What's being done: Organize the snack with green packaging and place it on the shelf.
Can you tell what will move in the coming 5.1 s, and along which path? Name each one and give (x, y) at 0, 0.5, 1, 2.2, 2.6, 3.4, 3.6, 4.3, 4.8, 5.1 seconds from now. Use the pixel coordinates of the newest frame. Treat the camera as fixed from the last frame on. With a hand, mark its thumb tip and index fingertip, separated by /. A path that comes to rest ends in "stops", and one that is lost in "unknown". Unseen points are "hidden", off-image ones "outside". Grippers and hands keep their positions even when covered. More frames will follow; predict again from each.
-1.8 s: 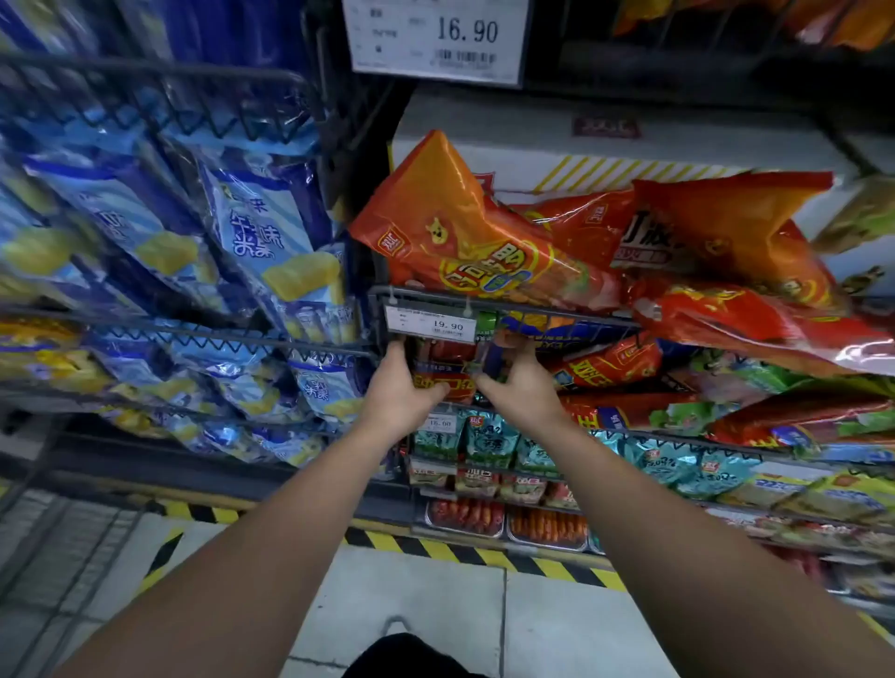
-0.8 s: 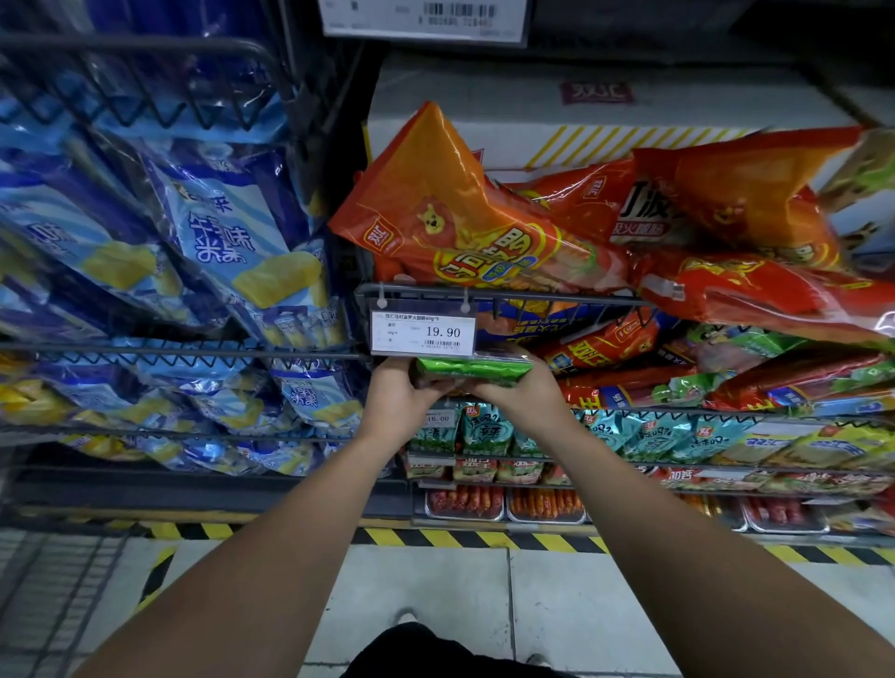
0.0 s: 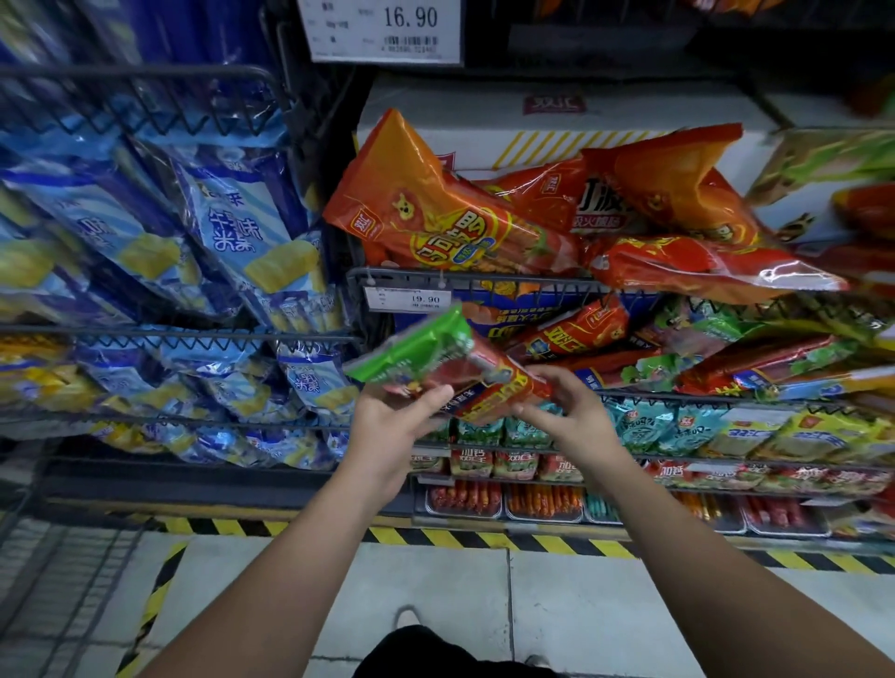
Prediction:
red sausage pack with green end: (450, 369) (468, 384) (494, 379) (464, 358) (439, 358) (425, 338) (425, 344) (423, 334) stops
red sausage pack with green end: (608, 370) (608, 370) (608, 370) (608, 370) (608, 370) (608, 370) (608, 370) (608, 370) (608, 370) (578, 376)
left hand: (447, 393)/(436, 370) (450, 397)/(453, 384) (428, 407)/(376, 383) (450, 381)/(439, 346) (427, 371)/(422, 353) (404, 339)/(393, 332) (397, 334)/(401, 336) (416, 362)/(403, 352) (508, 361)/(495, 333) (540, 353)/(526, 318)
right hand: (511, 406)/(523, 370) (510, 410)/(526, 371) (527, 387)/(548, 338) (458, 379)/(474, 347) (445, 362)/(453, 341) (435, 340)/(453, 332) (433, 331)/(452, 326) (448, 346)/(457, 343) (581, 362)/(594, 343) (601, 384)/(610, 353)

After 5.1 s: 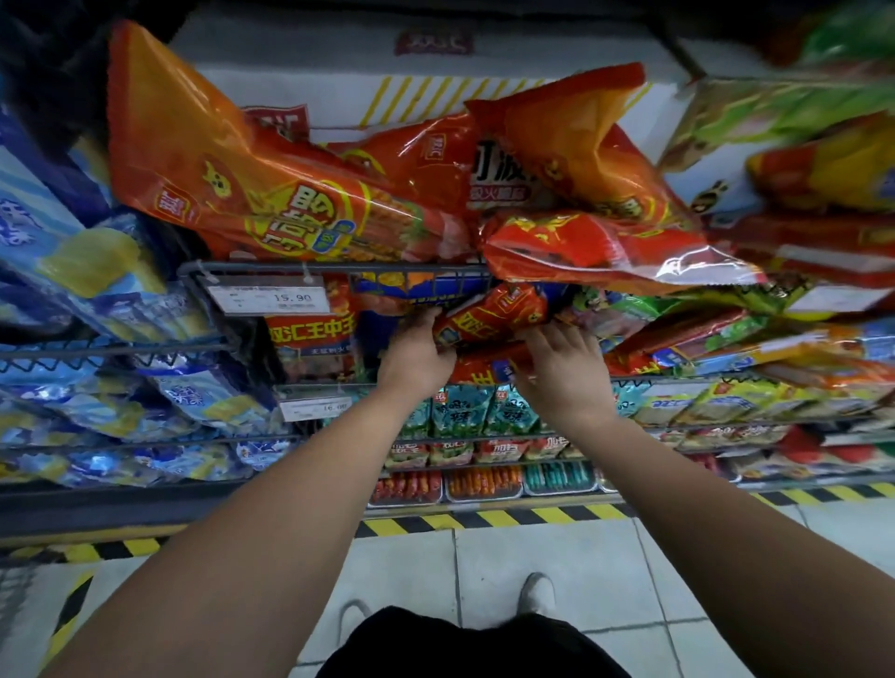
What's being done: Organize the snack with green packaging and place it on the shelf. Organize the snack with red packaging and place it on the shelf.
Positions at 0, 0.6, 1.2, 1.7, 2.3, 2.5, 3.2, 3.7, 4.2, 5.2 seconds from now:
red sausage pack with green end: (489, 316) (478, 310) (407, 316) (403, 317) (403, 323) stops
red sausage pack with green end: (496, 366) (486, 367) (481, 367) (478, 366) (511, 339) (516, 331) (542, 334) (512, 320) (509, 318) (529, 323)
red sausage pack with green end: (615, 313) (615, 313) (615, 313) (615, 313) (615, 313) (615, 313) (615, 313) (615, 313) (615, 313) (590, 327)
left hand: (453, 345)/(437, 305) (448, 338)/(430, 317) (393, 338)/(386, 328) (385, 342)/(383, 361) (418, 376)/(400, 365) (462, 379)/(435, 363) (499, 345)/(484, 314) (480, 338)/(475, 327) (477, 327)/(470, 356) (544, 369)/(534, 379)
right hand: (519, 376)/(527, 340) (514, 376)/(503, 340) (514, 376)/(504, 336) (510, 368)/(493, 329) (512, 353)/(519, 310) (523, 352)/(535, 307) (521, 355)/(534, 317) (509, 337)/(519, 315) (504, 326)/(520, 320) (614, 325)/(652, 270)

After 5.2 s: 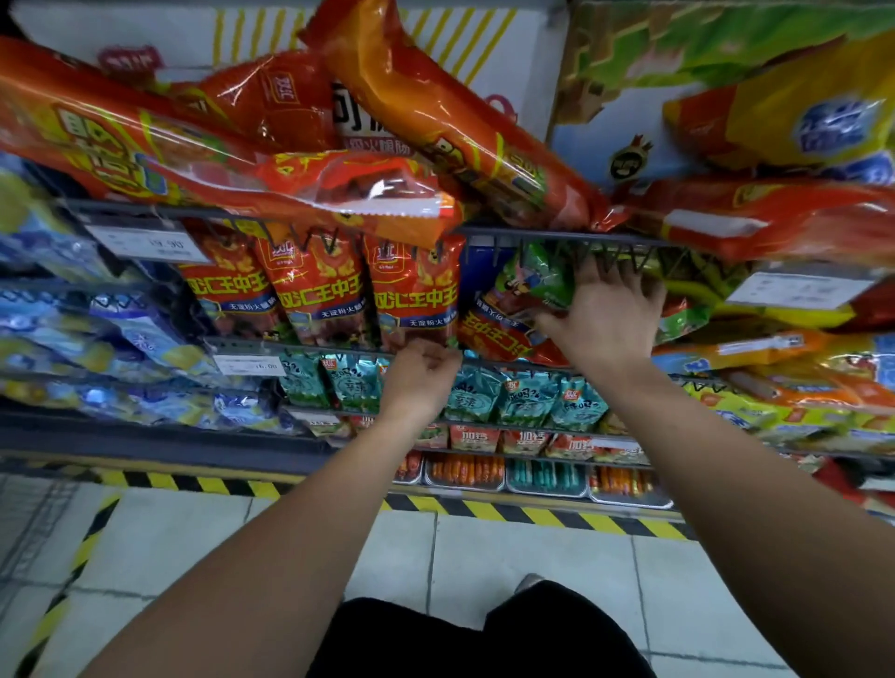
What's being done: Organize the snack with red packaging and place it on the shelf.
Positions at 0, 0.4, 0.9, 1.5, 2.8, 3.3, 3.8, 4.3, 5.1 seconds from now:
red sausage pack with green end: (517, 308) (522, 318) (559, 327) (511, 374) (543, 302) (515, 296) (517, 289) (502, 285) (516, 290)
red sausage pack with green end: (671, 320) (671, 320) (671, 320) (671, 320) (671, 320) (671, 320) (671, 320) (671, 320) (597, 344)
left hand: (457, 348)/(448, 357) (479, 379)/(469, 386) (517, 390)/(502, 406) (512, 372)/(502, 358) (512, 326)/(493, 289) (499, 317)/(476, 297) (497, 308)/(475, 293) (490, 302)/(464, 298) (486, 331)/(465, 343)
right hand: (534, 306)/(588, 247) (514, 318)/(557, 283) (588, 347)/(641, 334) (545, 426)/(550, 410) (523, 327)/(543, 288) (512, 328)/(531, 294) (510, 323)/(534, 285) (504, 306)/(518, 297) (615, 330)/(626, 309)

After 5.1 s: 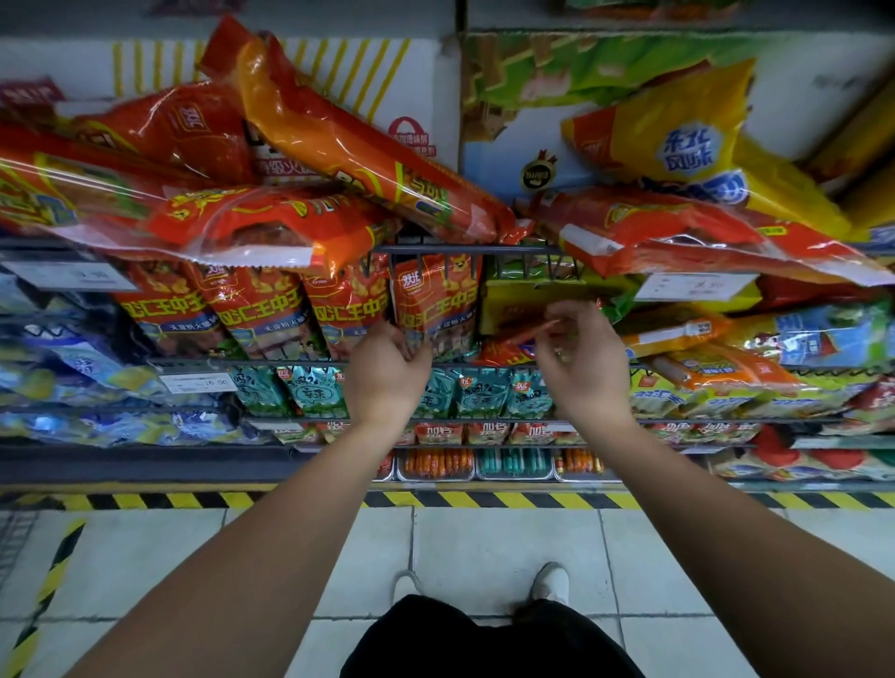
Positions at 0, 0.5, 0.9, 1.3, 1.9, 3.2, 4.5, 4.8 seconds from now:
red sausage pack with green end: (538, 338) (569, 327) (556, 330) (552, 325) (520, 347) (488, 350) (499, 301) (503, 299)
left hand: (425, 337)/(406, 349) (546, 367)/(522, 325) (548, 370)/(526, 313) (527, 352)/(512, 328) (484, 379)/(468, 336) (486, 406)/(457, 357) (488, 325)/(478, 340) (490, 327)/(478, 338)
right hand: (540, 330)/(550, 310) (610, 334)/(645, 304) (591, 347)/(612, 309) (591, 349)/(617, 295) (564, 362)/(598, 306) (507, 385)/(517, 347) (518, 316)/(527, 314) (519, 317)/(539, 333)

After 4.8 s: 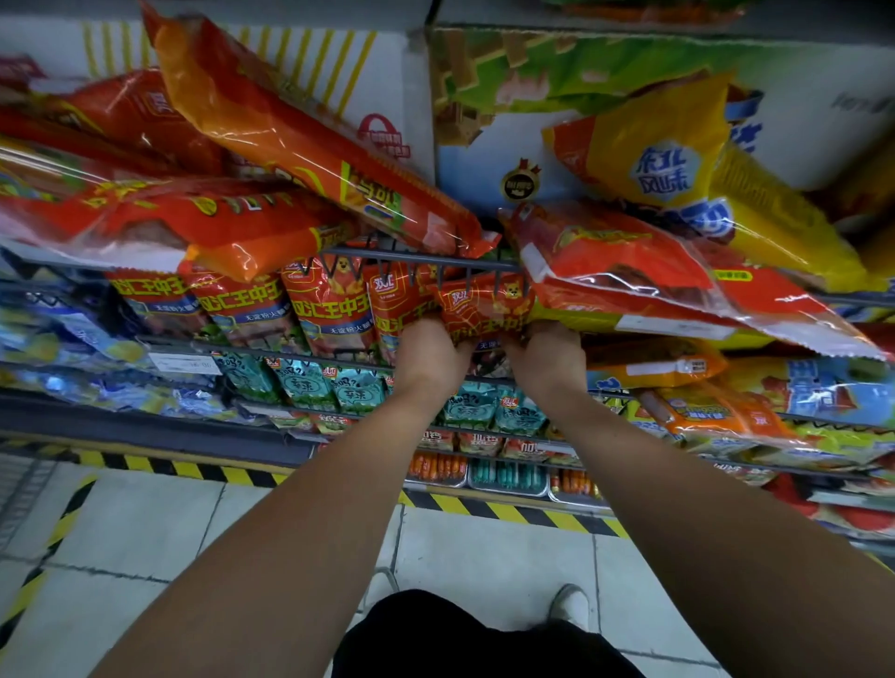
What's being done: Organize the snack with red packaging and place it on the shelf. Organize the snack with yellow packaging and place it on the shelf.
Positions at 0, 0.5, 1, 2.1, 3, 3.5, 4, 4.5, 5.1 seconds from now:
red sausage pack with green end: (484, 312) (476, 329) stops
yellow and blue sausage pack: (654, 368) (654, 368) (594, 371) (595, 365) (586, 349) (581, 350) (583, 347) (571, 338) (578, 341)
yellow and blue sausage pack: (716, 414) (716, 414) (716, 414) (716, 414) (712, 406) (701, 409) (706, 388) (702, 358) (688, 350)
left hand: (470, 340)/(455, 350) (451, 353)/(426, 351) (503, 400)/(485, 386) (574, 384)/(571, 366) (584, 373)/(572, 351) (576, 345)/(559, 334) (565, 342)/(550, 377) (565, 352)/(535, 369) (606, 385)/(559, 361)
right hand: (502, 332)/(522, 351) (543, 371)/(544, 340) (621, 394)/(613, 355) (607, 394)/(604, 364) (724, 418)/(735, 388) (728, 445)/(750, 399) (716, 394)/(732, 374) (728, 353)/(756, 380) (720, 320)/(714, 350)

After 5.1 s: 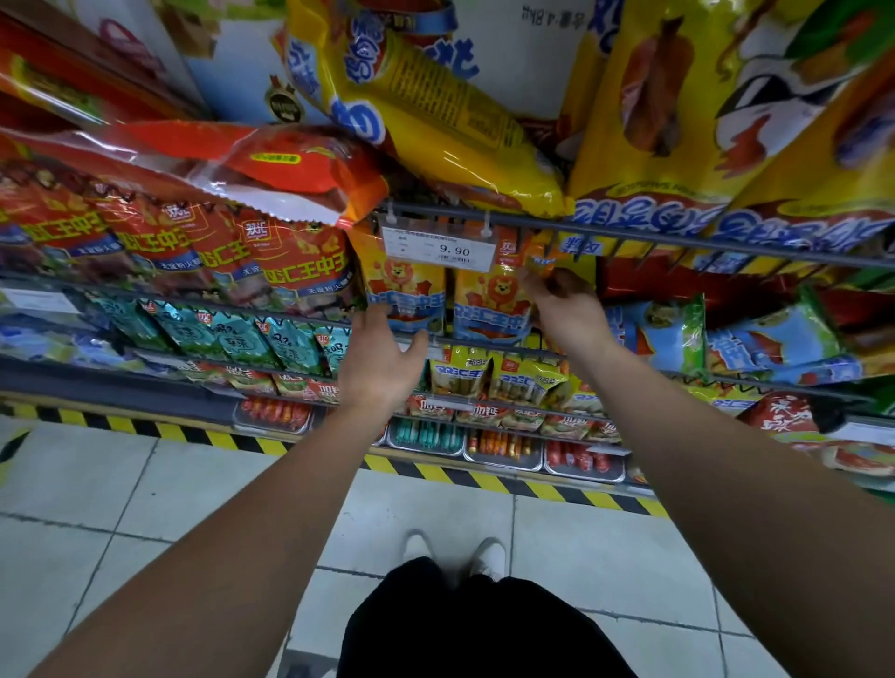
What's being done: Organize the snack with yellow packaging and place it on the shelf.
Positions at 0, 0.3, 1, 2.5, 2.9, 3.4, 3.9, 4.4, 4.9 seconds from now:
yellow and blue sausage pack: (652, 335) (652, 335) (615, 337) (601, 376) (629, 363) (631, 326) (604, 303) (601, 301) (607, 305)
left hand: (422, 325)/(388, 303) (449, 330)/(422, 308) (547, 358)/(524, 333) (633, 358)/(611, 341) (655, 374)/(633, 329) (639, 347)/(622, 311) (601, 305)/(578, 291) (589, 298)/(573, 321) (619, 355)/(584, 333)
right hand: (520, 261)/(528, 294) (522, 263)/(532, 286) (649, 337)/(697, 332) (681, 425)/(655, 413) (659, 390)/(679, 339) (640, 356)/(674, 311) (615, 327)/(637, 305) (615, 324)/(646, 351) (799, 346)/(824, 334)

